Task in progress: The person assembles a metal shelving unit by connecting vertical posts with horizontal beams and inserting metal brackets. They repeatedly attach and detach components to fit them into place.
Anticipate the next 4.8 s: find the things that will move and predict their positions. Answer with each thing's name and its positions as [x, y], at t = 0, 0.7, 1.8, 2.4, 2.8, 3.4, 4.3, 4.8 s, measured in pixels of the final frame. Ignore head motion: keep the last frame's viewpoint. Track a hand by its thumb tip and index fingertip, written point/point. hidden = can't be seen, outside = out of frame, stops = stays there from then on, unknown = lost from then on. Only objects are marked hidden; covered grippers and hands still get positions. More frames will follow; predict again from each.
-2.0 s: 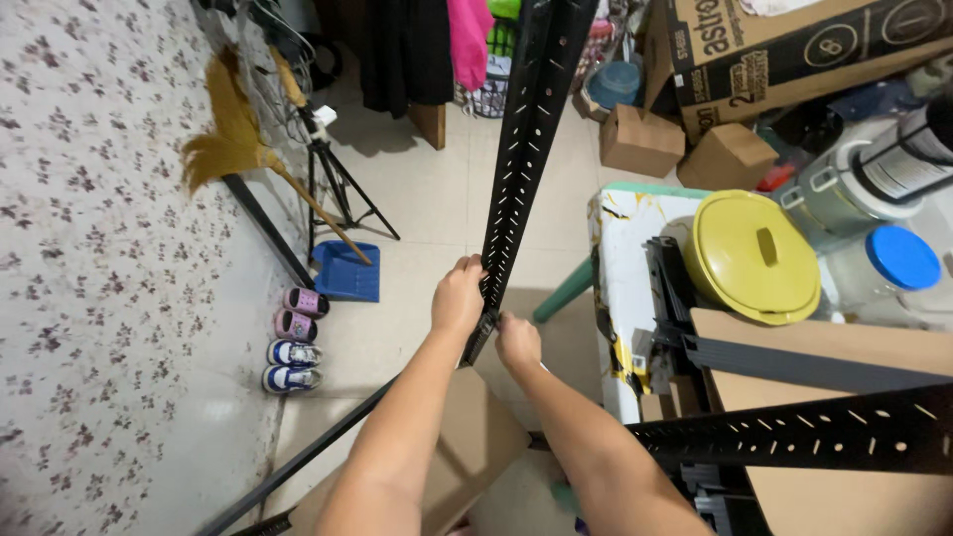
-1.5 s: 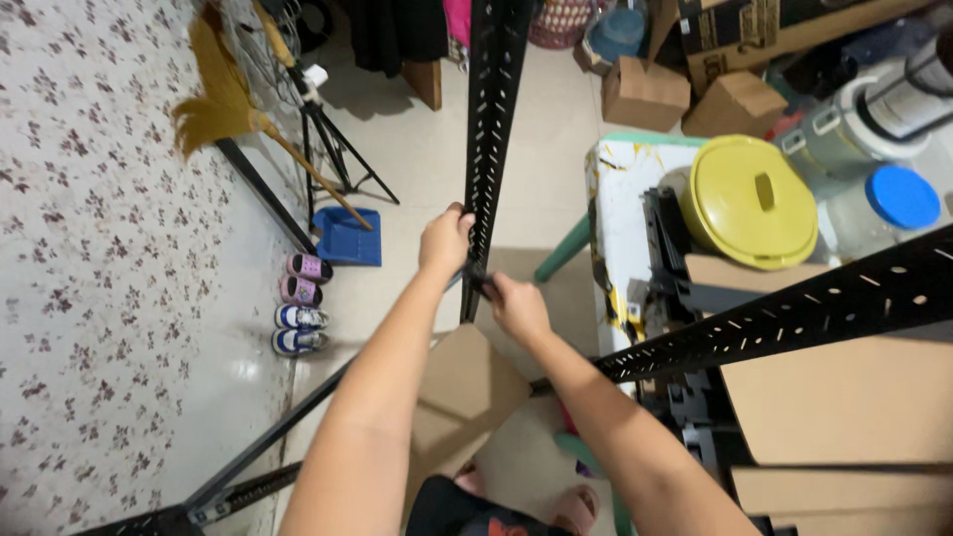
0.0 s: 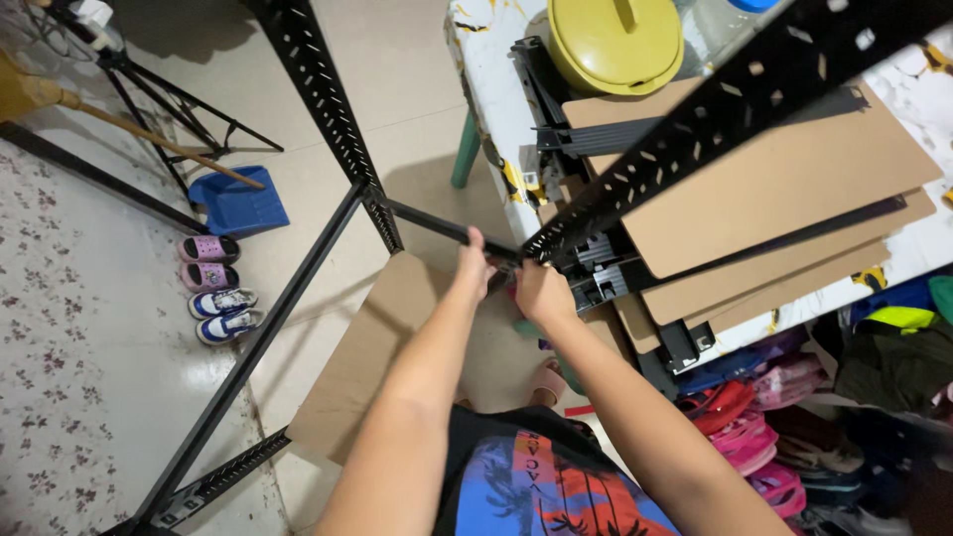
short black shelf beam: [442, 228] [425, 237] [727, 160] [727, 173] [727, 173] [727, 173] [727, 173] hidden
long black shelf beam: [256, 345] [256, 345] [256, 345] [256, 345] [262, 366] [285, 339] [296, 329] [284, 321]
black perforated upright post: [715, 119] [648, 154] [620, 140] [620, 140] [620, 140] [620, 140] [620, 140] hidden
black perforated upright post: [316, 82] [316, 82] [316, 82] [316, 82] [316, 82] outside [331, 37] [215, 340]
left hand: [479, 228]/[485, 236] [522, 275]/[499, 257] [602, 217]/[607, 207] [390, 258]/[382, 249] [359, 231]/[346, 208] [355, 233]/[360, 227] [330, 284]/[326, 276] [149, 514]/outside
right hand: [517, 273]/[527, 275] [532, 289]/[524, 268] [704, 190]/[692, 179] [411, 248]/[409, 236] [341, 175]/[389, 124] [340, 125]/[366, 102] [370, 232]/[387, 195] [263, 390]/[226, 387]

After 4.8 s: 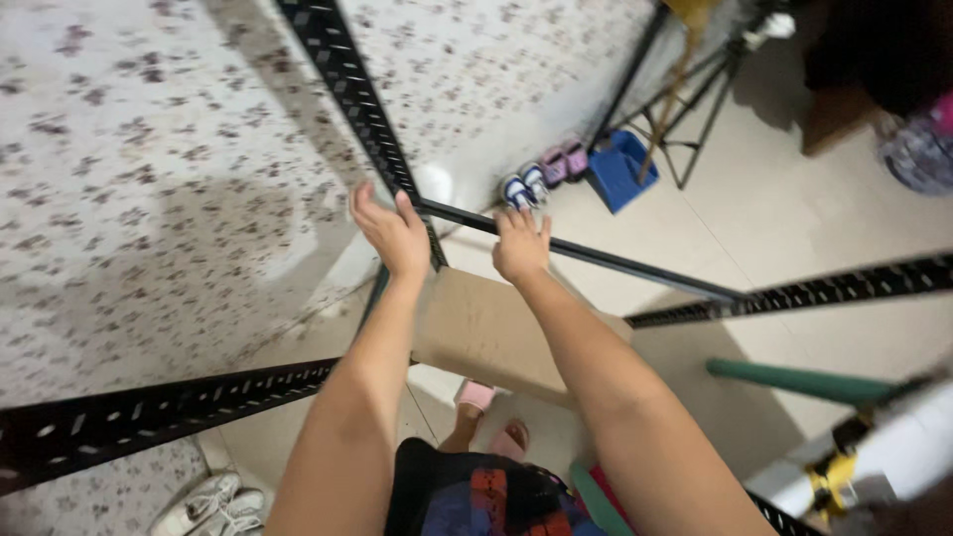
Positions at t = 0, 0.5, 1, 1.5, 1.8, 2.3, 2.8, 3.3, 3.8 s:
long black shelf beam: [581, 253] [588, 261] [590, 287] [595, 278] [603, 270] [612, 274] [627, 260] [633, 231] [458, 277]
black perforated upright post: [350, 89] [362, 52] [390, 28] [401, 22] [400, 31] [356, 36] [350, 38] [375, 40] [356, 32]
left hand: [410, 193]/[376, 181] [383, 164]/[378, 174] [386, 174]/[384, 170] [392, 175]/[389, 172] [395, 174]/[391, 170] [389, 172]/[386, 174] [394, 174]/[389, 181] [395, 176]/[391, 178] [387, 155]/[382, 149]
right hand: [502, 245]/[499, 213] [440, 216]/[438, 212] [443, 219]/[438, 218] [449, 218]/[445, 215] [441, 219]/[450, 220] [446, 225]/[452, 225] [451, 222]/[458, 222] [444, 221]/[456, 220] [406, 226]/[416, 218]

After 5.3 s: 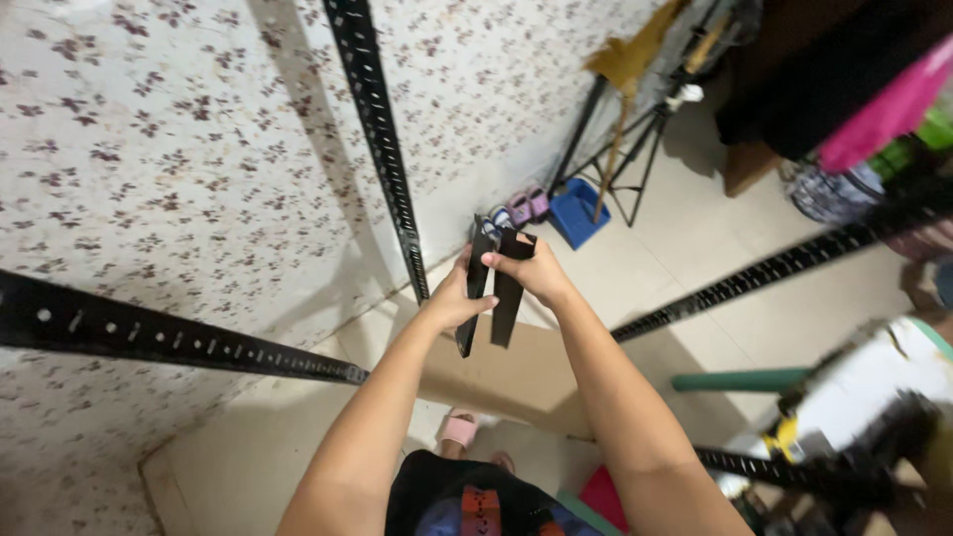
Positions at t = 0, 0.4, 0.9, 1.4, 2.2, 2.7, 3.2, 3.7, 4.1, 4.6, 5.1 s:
long black shelf beam: [509, 290] [631, 373] [710, 520] outside outside outside stops
short black shelf beam: [474, 286] [590, 365] outside outside outside outside stops
black perforated upright post: [819, 479] [819, 479] [819, 479] [819, 479] [819, 479] [819, 479] outside outside [940, 445] [894, 407] [796, 396]
left hand: [494, 301]/[469, 249] [567, 387]/[576, 324] [663, 499]/[712, 443] outside outside [727, 449]/[741, 430] [754, 483]/[788, 447] [726, 472]/[751, 447] [718, 442]/[740, 401] [672, 421]/[691, 398] [624, 400]/[629, 378]
right hand: [487, 259]/[493, 255] [664, 299]/[650, 301] outside outside outside [819, 484]/[867, 479] [838, 475]/[847, 473] [783, 459]/[789, 463] [772, 422]/[776, 424] [741, 423]/[764, 421] [689, 396]/[720, 408]

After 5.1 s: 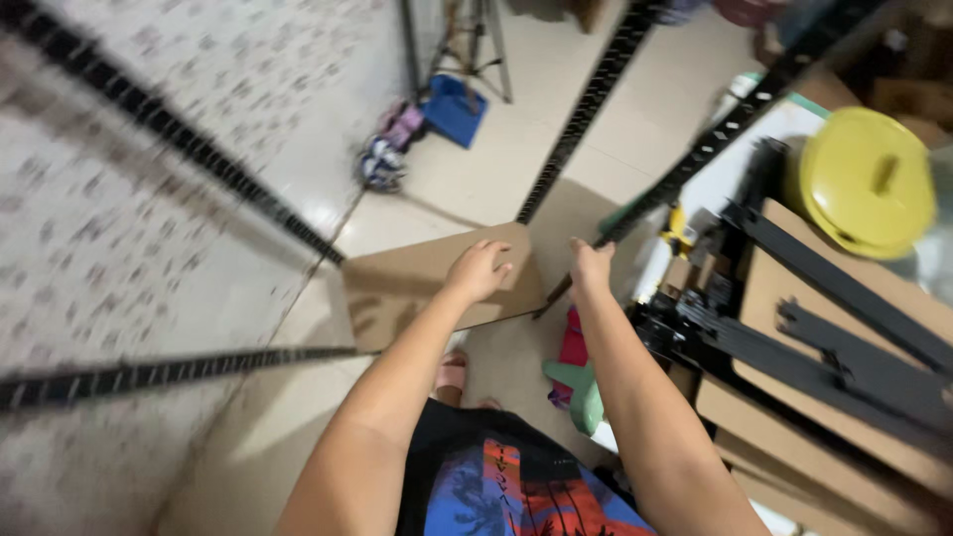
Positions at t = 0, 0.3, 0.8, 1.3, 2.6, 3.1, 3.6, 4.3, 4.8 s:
black perforated upright post: [134, 377] [134, 377] [134, 377] [250, 215] [355, 241] [386, 228] [359, 216] [303, 181] [378, 205]
small silver connector bracket: hidden hidden hidden [308, 347] [327, 341] [340, 338] [343, 339] [325, 333] [376, 332]
left hand: [506, 269]/[506, 248] [433, 291]/[428, 272] [325, 368]/[292, 353] [330, 360]/[291, 327] [336, 370]/[316, 335] [346, 343]/[331, 329] [337, 342]/[330, 328] [337, 340]/[319, 319] [350, 332]/[351, 306]
right hand: [573, 241]/[609, 239] [448, 239]/[463, 209] [281, 328]/[280, 286] [229, 359]/[228, 336] [287, 346]/[283, 331] [310, 336]/[307, 329] [307, 328]/[303, 319] [300, 321]/[289, 314] [381, 323]/[378, 315]

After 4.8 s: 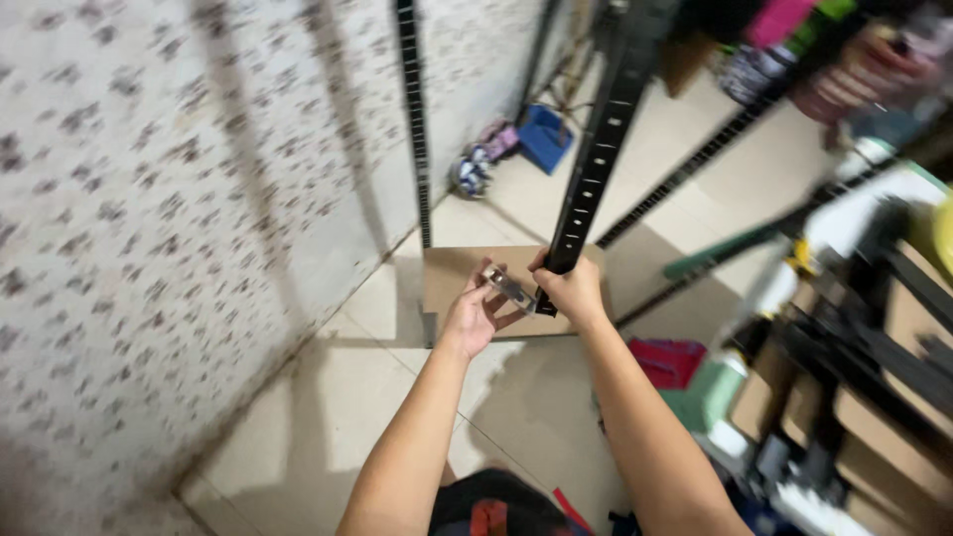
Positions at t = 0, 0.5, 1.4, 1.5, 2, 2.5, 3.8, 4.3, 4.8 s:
black perforated upright post: [603, 149] [741, 172] [933, 339] outside outside outside hidden hidden hidden
black perforated upright post: [411, 82] [411, 82] [411, 82] [411, 82] [411, 82] [411, 82] [411, 82] [411, 82] [391, 32]
small silver connector bracket: [509, 289] [689, 265] [879, 420] [886, 418] [924, 374] outside hidden hidden hidden
left hand: [487, 282]/[488, 261] [712, 279]/[702, 261] [919, 400]/[891, 398] [917, 392]/[901, 401] [918, 372]/[926, 351] outside [466, 215]/[463, 203] [363, 117]/[344, 107] [390, 135]/[379, 118]
right hand: [539, 272]/[536, 264] [728, 336]/[747, 320] outside outside outside outside [477, 188]/[471, 183] [399, 173]/[415, 125] [393, 174]/[399, 167]

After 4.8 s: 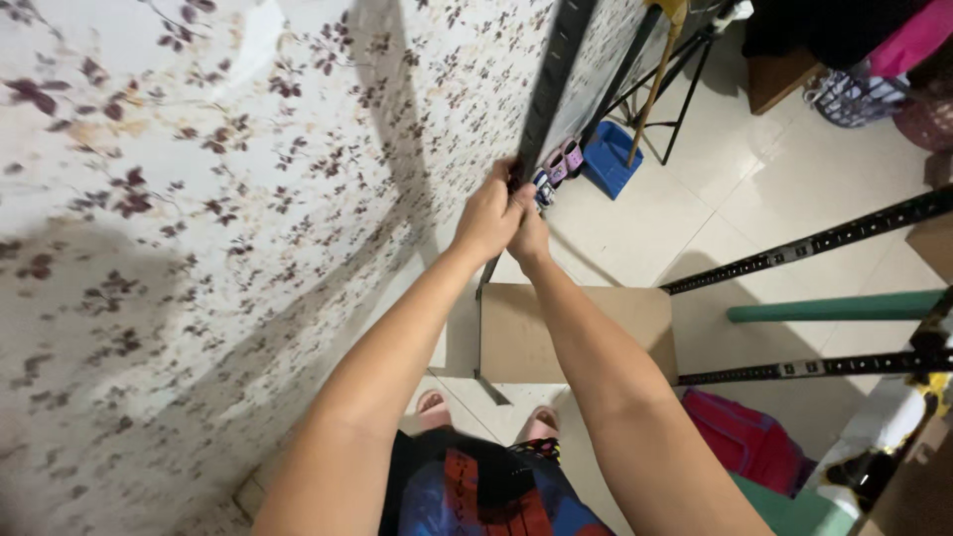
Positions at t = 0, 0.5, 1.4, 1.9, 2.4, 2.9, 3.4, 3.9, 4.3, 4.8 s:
black perforated upright post: [551, 82] [549, 94] [553, 104] [581, 116] [654, 185] [653, 138] [592, 147] [586, 139] [585, 150] [569, 145]
left hand: [531, 189]/[517, 166] [496, 217]/[477, 178] [491, 255]/[488, 240] [492, 261]/[491, 241] [496, 259]/[491, 244] [501, 242]/[501, 242] [505, 244]/[506, 241] [502, 249]/[502, 244] [481, 265]/[479, 243] [485, 277]/[487, 254]
right hand: [504, 207]/[508, 198] [483, 229]/[500, 201] [479, 233]/[501, 206] [486, 232]/[509, 209] [506, 214]/[519, 206] [531, 244]/[559, 230] [525, 260]/[551, 245] [525, 265]/[553, 250] [510, 267]/[522, 250] [489, 249]/[502, 252]

